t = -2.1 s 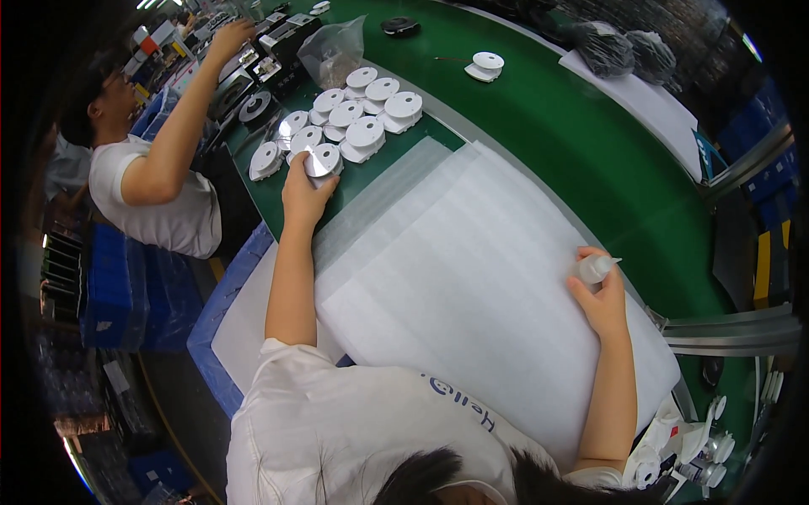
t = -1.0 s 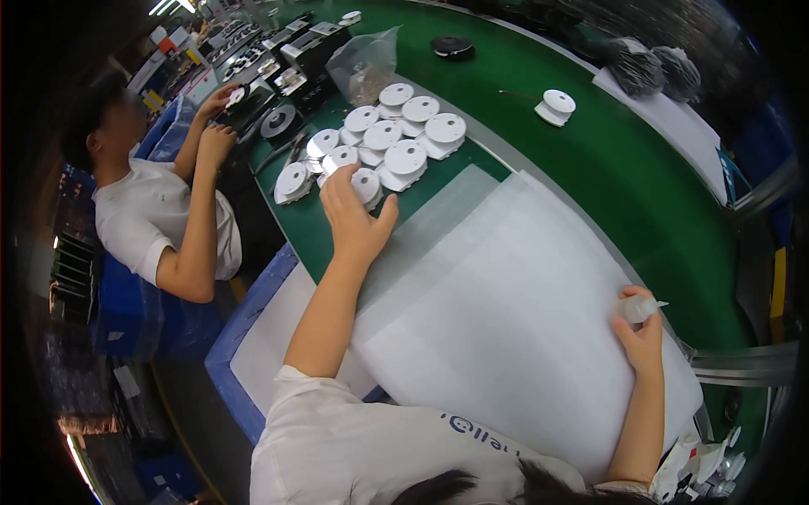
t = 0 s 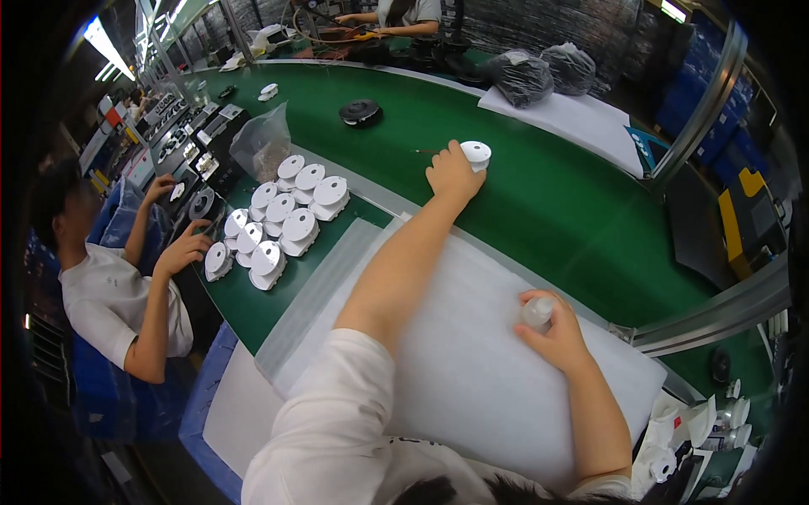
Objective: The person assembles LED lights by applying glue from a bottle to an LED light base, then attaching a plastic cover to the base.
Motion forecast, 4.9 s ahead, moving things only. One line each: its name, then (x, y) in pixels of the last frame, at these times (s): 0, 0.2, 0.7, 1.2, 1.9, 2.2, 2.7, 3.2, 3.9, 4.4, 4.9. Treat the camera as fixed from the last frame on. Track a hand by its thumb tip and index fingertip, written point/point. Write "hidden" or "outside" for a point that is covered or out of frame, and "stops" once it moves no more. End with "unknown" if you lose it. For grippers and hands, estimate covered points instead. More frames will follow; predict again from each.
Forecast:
translucent glue bottle: (536, 312) (540, 310) (580, 304) (584, 301) (573, 289) (575, 287) (576, 275) (574, 263) (593, 310) (606, 347) (582, 397)
white LED light base with wire: (474, 157) (494, 195) (504, 310) (506, 308) (508, 310) (517, 304) (544, 311) (559, 324) (477, 291) (521, 303) (551, 322)
left hand: (481, 177)/(452, 151) (502, 221)/(473, 193) (482, 342)/(497, 292) (481, 336)/(496, 288) (480, 339)/(493, 289) (475, 340)/(491, 287) (463, 342)/(481, 285) (489, 331)/(506, 280) (459, 310)/(444, 255) (467, 320)/(474, 312) (466, 352)/(492, 375)
right hand: (521, 328)/(527, 302) (525, 328)/(531, 301) (556, 312)/(572, 286) (566, 304)/(577, 285) (572, 296)/(588, 271) (571, 290)/(590, 268) (574, 285)/(592, 257) (551, 287)/(559, 260) (551, 326)/(604, 291) (582, 373)/(608, 310) (537, 441)/(580, 375)

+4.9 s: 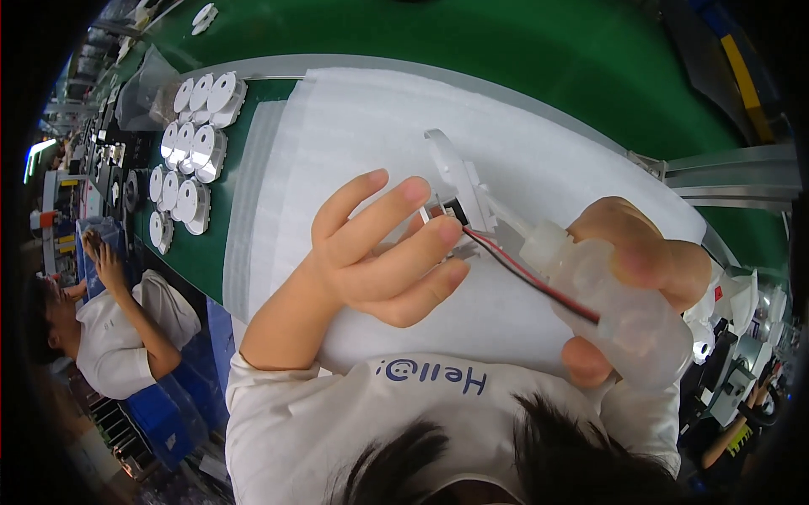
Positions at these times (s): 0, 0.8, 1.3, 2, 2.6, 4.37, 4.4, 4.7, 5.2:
translucent glue bottle: (613, 309) (594, 322) (571, 339) (555, 332) (553, 329) (567, 136) (565, 135) (557, 135) (532, 133)
white LED light base with wire: (458, 198) (452, 188) (447, 187) (439, 184) (432, 177) (518, 50) stops
white LED light base with wire: (204, 18) (204, 18) (204, 18) (204, 18) (204, 18) (204, 18) (204, 18) (204, 18) (309, 16)
left hand: (418, 228)/(456, 264) (439, 236)/(448, 248) (433, 210)/(422, 206) (447, 242)/(401, 144) (414, 229)/(392, 144) (426, 31)/(400, 15) (411, 24)/(382, 11) (349, 5)/(315, 1) (342, 2)/(298, 11)
right hand: (540, 379)/(608, 272) (534, 342)/(604, 271) (516, 350)/(565, 305) (507, 340)/(550, 309) (511, 330)/(555, 310) (596, 110)/(547, 128) (594, 109)/(545, 127) (584, 108)/(538, 124) (537, 108)/(512, 137)

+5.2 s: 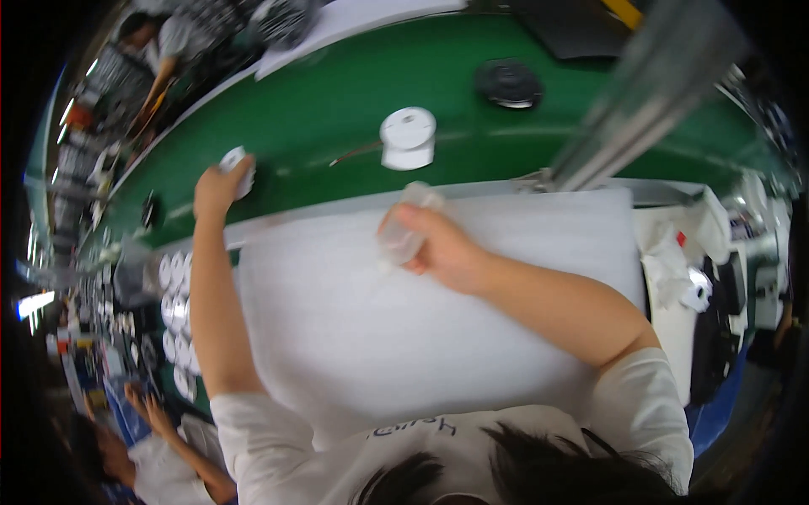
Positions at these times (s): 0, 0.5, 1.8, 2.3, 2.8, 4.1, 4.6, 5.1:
translucent glue bottle: (407, 225) (391, 220) (460, 358) (463, 371) (449, 374) (439, 370) (441, 270) (457, 190)
white LED light base with wire: (236, 172) (281, 254) (365, 301) (360, 304) (352, 291) (318, 291) (296, 216) (291, 191)
left hand: (250, 161)/(224, 175) (302, 277)/(258, 251) (372, 318)/(380, 338) (376, 317)/(367, 325) (373, 303)/(344, 293) (341, 327)/(327, 256) (333, 234)/(288, 198) (349, 187)/(304, 163)
right hand: (398, 205)/(395, 236) (385, 200)/(367, 231) (447, 405)/(429, 333) (437, 398)/(430, 352) (428, 390)/(428, 355) (419, 383)/(423, 353) (449, 315)/(430, 254) (462, 163)/(434, 188)

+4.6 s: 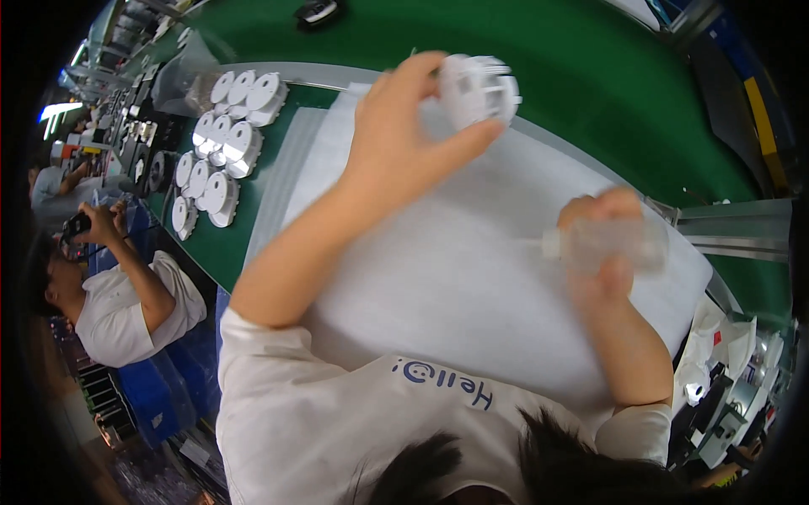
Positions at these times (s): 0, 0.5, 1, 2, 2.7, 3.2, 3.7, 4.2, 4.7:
translucent glue bottle: (607, 245) (611, 176) (608, 174) (609, 171) (610, 171) (610, 174) (614, 314) (577, 334) (576, 340)
white LED light base with wire: (478, 92) (496, 63) stops
white LED light base with wire: (183, 217) (183, 217) (181, 216) (171, 226) (126, 216) (206, 89) (478, 188) (478, 202) (477, 197)
left hand: (490, 136)/(451, 70) (506, 102)/(468, 50) (198, 229)/(173, 209) (166, 222)/(171, 219) (111, 221)/(132, 204) (330, 136)/(234, 35) (459, 206)/(471, 224) (452, 220)/(474, 258) (454, 222)/(472, 248)
right hand: (597, 294)/(595, 221) (631, 158)/(590, 159) (630, 157)/(590, 154) (630, 152)/(592, 148) (633, 150)/(595, 151) (632, 158)/(596, 150) (552, 340)/(612, 272) (514, 350)/(570, 303) (518, 347)/(574, 309)

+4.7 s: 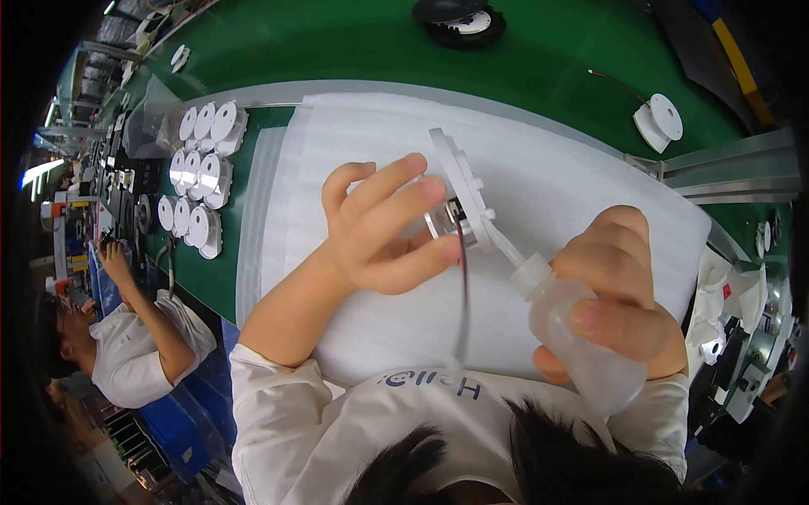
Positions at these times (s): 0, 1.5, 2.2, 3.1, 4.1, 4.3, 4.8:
translucent glue bottle: (582, 338) (561, 334) (563, 183) (532, 101) (582, 118) (595, 125) (602, 120)
white LED light base with wire: (458, 196) (430, 180) (397, 61) (556, 48) stops
left hand: (441, 222)/(460, 251) (419, 237)/(406, 147) (366, 102)/(329, 66) (375, 84)/(380, 72) (449, 115)/(448, 91) (464, 124)/(463, 100) (322, 54)/(304, 47)
right hand: (522, 349)/(575, 309) (513, 337)/(557, 309) (555, 184)/(523, 151) (548, 80)/(499, 100) (600, 107)/(558, 101) (620, 110)/(577, 103) (624, 109)/(586, 97)

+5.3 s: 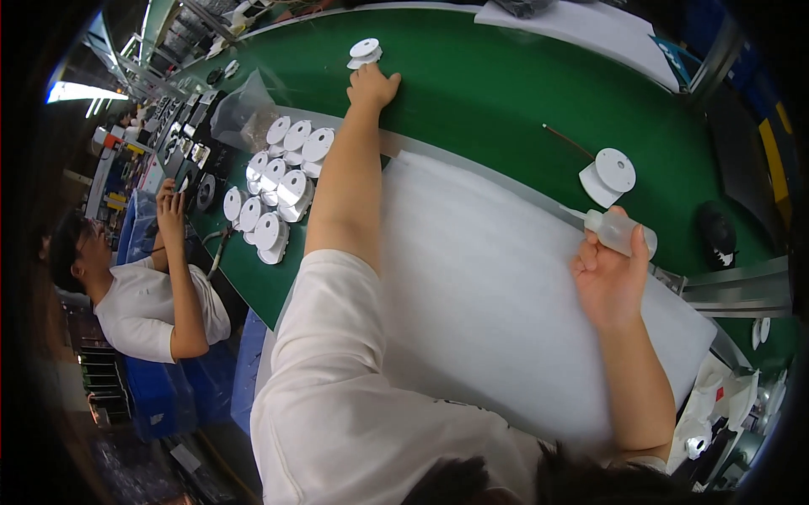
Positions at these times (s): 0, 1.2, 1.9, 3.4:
translucent glue bottle: (622, 235) (628, 222) (623, 233) (595, 395)
white LED light base with wire: (365, 53) (469, 138) (495, 237) hidden
left hand: (399, 77)/(375, 68) (501, 136)/(467, 99) (525, 261)/(506, 193) unknown
right hand: (641, 226)/(613, 210) (651, 213)/(620, 199) (649, 221)/(616, 211) (543, 416)/(598, 372)

